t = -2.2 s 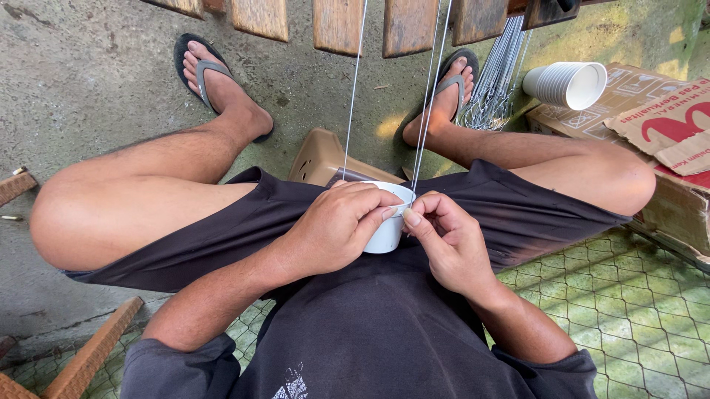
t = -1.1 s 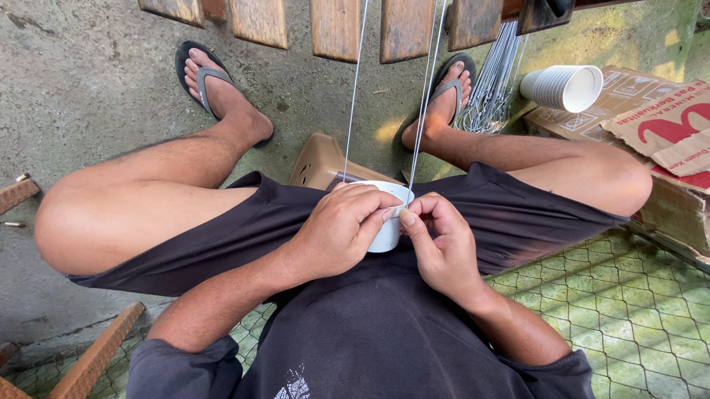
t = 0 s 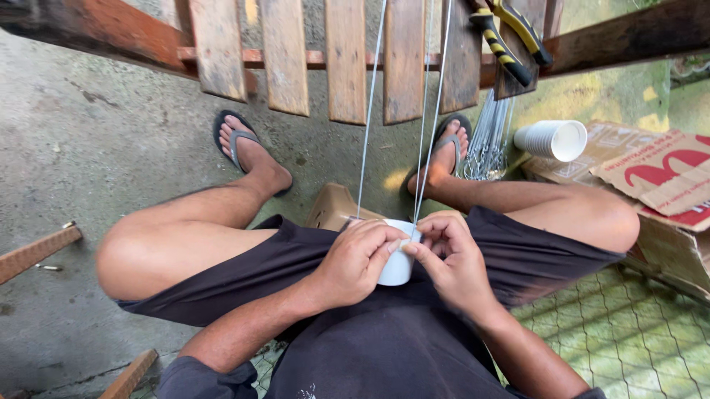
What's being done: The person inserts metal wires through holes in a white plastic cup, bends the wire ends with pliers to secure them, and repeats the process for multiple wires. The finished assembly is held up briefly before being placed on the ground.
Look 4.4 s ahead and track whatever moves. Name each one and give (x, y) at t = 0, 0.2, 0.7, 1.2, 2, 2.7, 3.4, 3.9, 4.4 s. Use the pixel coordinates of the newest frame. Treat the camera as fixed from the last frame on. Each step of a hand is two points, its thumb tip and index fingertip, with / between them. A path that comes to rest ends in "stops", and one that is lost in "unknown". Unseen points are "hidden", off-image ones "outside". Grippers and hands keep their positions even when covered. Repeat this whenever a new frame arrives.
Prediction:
yellow and black pliers: (501, 31) (501, 31) (501, 31) (501, 31) (496, 10) (487, 180) (418, 225) stops
three-strand metal wire hanger: (428, 111) (423, 95) (416, 74) (414, 65) (405, 81) (398, 142) (402, 144) (396, 148) (401, 150)
left hand: (396, 246)/(399, 241) (396, 243)/(397, 241) (394, 244)/(387, 231) (390, 241)/(383, 234) (387, 241)/(384, 232) (380, 258)/(382, 245) (383, 255)/(390, 243) (388, 247)/(383, 246) (390, 265)/(389, 251)
right hand: (411, 244)/(422, 234) (407, 243)/(412, 237) (425, 203)/(423, 196) (427, 155)/(419, 143) (484, 52)/(518, 2) (480, 212)/(481, 203) (402, 265)/(404, 234) (396, 268)/(401, 250) (399, 270)/(404, 251)

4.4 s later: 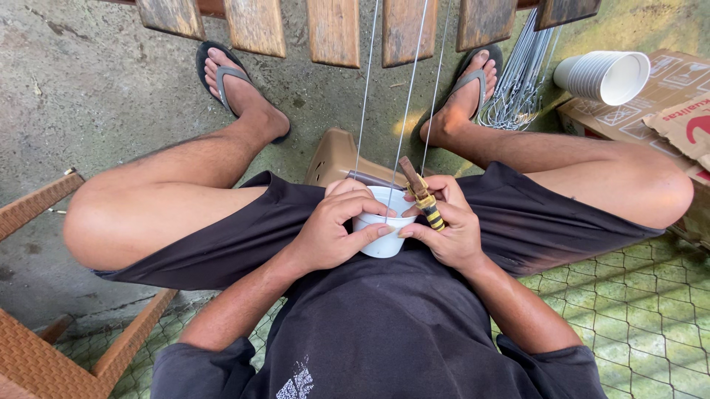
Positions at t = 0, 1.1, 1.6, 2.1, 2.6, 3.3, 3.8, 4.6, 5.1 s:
yellow and black pliers: (423, 195) (449, 206) (442, 206) (442, 212) (444, 216) (456, 213) (456, 209) (445, 217) (444, 219)
three-strand metal wire hanger: (408, 94) (412, 102) (418, 99) (419, 105) (414, 108) stops
left hand: (388, 233)/(387, 217) (386, 237)/(388, 217) (388, 240)/(391, 218) (393, 231)/(390, 225) (393, 227)/(385, 226) (388, 221)/(394, 213) (392, 217)/(397, 210) stops
right hand: (399, 235)/(406, 214) (476, 228)/(460, 214) (462, 234)/(465, 221) (468, 235)/(457, 227) (462, 243)/(464, 230) (501, 223)/(452, 206) (530, 211)/(467, 199) (481, 241)/(450, 233) (478, 243)/(450, 238)

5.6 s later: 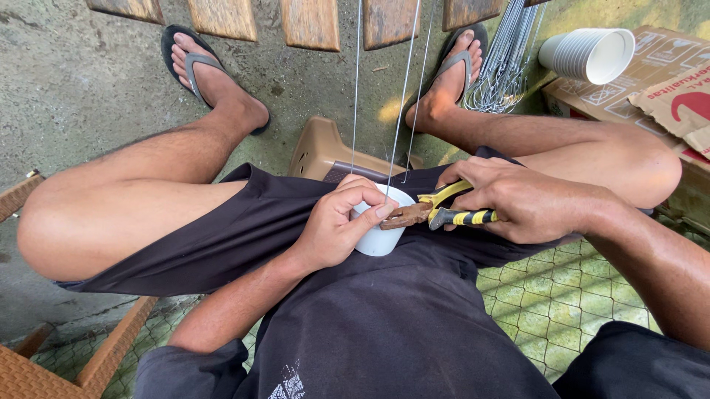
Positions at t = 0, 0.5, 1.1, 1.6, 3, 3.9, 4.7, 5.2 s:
white plastic cup: (379, 223) (379, 223) (379, 222) (379, 223) (371, 225) (354, 230) (364, 228) (370, 226)
yellow and black pliers: (436, 211) (435, 211) (433, 211) (431, 215) outside outside stops
three-strand metal wire hanger: (404, 89) (403, 88) (400, 93) (400, 95) (389, 15) outside (402, 76) (392, 84)
left hand: (387, 209)/(390, 208) (387, 210)/(390, 206) (384, 212)/(389, 207) (384, 211)/(389, 207) (372, 212)/(374, 190) (320, 197)/(319, 189) (312, 189)/(313, 160) (364, 212)/(358, 212)
right hand: (470, 233)/(443, 226) (486, 227)/(444, 223) (482, 229)/(442, 220) (484, 229)/(446, 217) outside (453, 113)/(429, 97) (405, 140)/(392, 147) (388, 157)/(383, 168)

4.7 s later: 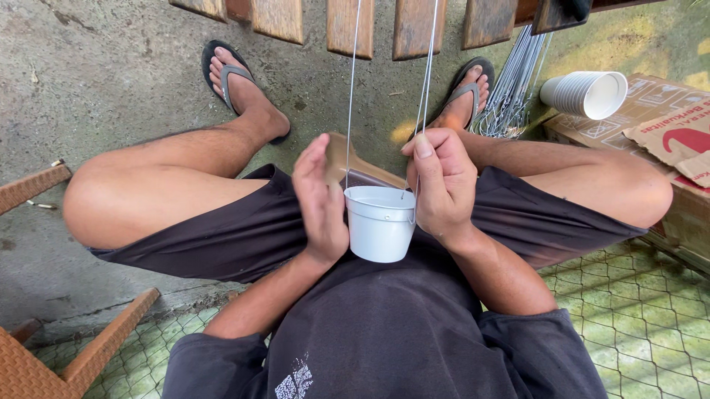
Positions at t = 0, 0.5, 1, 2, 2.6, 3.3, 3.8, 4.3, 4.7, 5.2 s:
yellow and black pliers: (577, 7) (577, 7) (577, 7) (577, 7) (577, 7) hidden hidden outside (471, 189) (434, 202)
three-strand metal wire hanger: (425, 89) (416, 94) (419, 99) (417, 105) (424, 94) (396, 111) (408, 98) (409, 96) (407, 112) (406, 101)
left hand: (336, 183)/(338, 159) (383, 207)/(376, 208) (385, 209)/(379, 210) (392, 218)/(384, 217) (382, 222)/(376, 221) (388, 241)/(372, 218) (387, 231)/(379, 223) (386, 233)/(377, 212) (386, 238)/(374, 221) (385, 237)/(369, 220)
right hand: (424, 146)/(411, 152) (409, 158)/(403, 169) (405, 165)/(403, 173) (402, 228)/(400, 217) (394, 232)/(396, 225) unknown

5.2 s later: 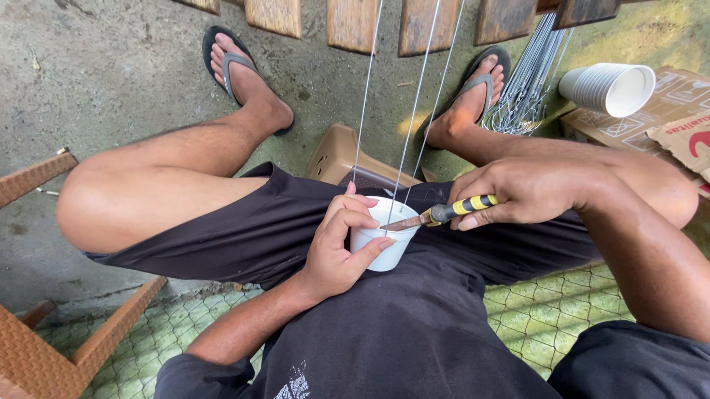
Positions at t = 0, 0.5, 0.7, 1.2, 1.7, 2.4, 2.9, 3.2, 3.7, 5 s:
yellow and black pliers: (442, 214) (445, 216) (443, 218) (450, 220) (452, 223) (445, 223) (445, 226) stops
three-strand metal wire hanger: (416, 100) (420, 103) (411, 103) (411, 102) (413, 101) (422, 99) (420, 99) (424, 94) (433, 101) (435, 96)
left hand: (388, 243)/(373, 225) (394, 233)/(388, 228) (393, 229)/(388, 228) (389, 230)/(391, 222) (387, 221)/(395, 218) (391, 221)/(400, 218) stops
right hand: (462, 233)/(454, 227) (462, 241)/(475, 231) (461, 242)/(466, 228) (472, 236)/(449, 220) (490, 240)/(446, 223) (480, 250)/(444, 233) (489, 248)/(468, 243) (499, 242)/(450, 235) (493, 250)/(470, 247) (495, 241)/(455, 234)

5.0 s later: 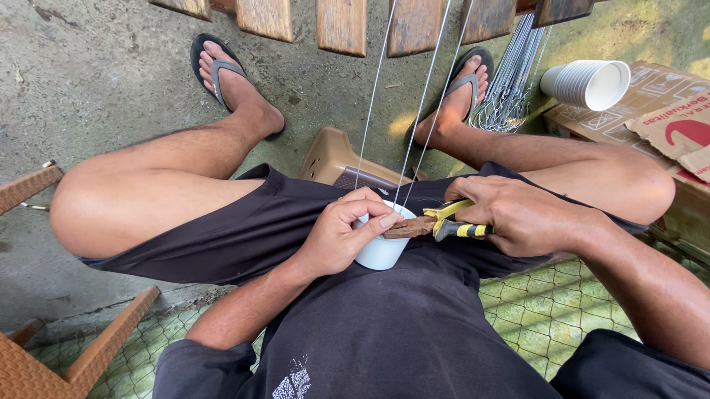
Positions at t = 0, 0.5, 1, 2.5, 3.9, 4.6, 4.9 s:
white plastic cup: (382, 238) (378, 223) (363, 222) (397, 174) (406, 49) (403, 40) (400, 43)
yellow and black pliers: (439, 223) (443, 213) (482, 177) outside outside outside outside
three-strand metal wire hanger: (424, 94) (440, 4) outside outside hidden outside outside
left hand: (388, 219)/(397, 217) (384, 243)/(340, 156) (361, 232)/(356, 164) (377, 240)/(385, 90) (409, 127)/outside (414, 124)/outside (412, 128)/outside
right hand: (486, 232)/(448, 227) (495, 222)/(443, 209) (517, 198)/(473, 180) (456, 216)/(475, 60) outside outside outside

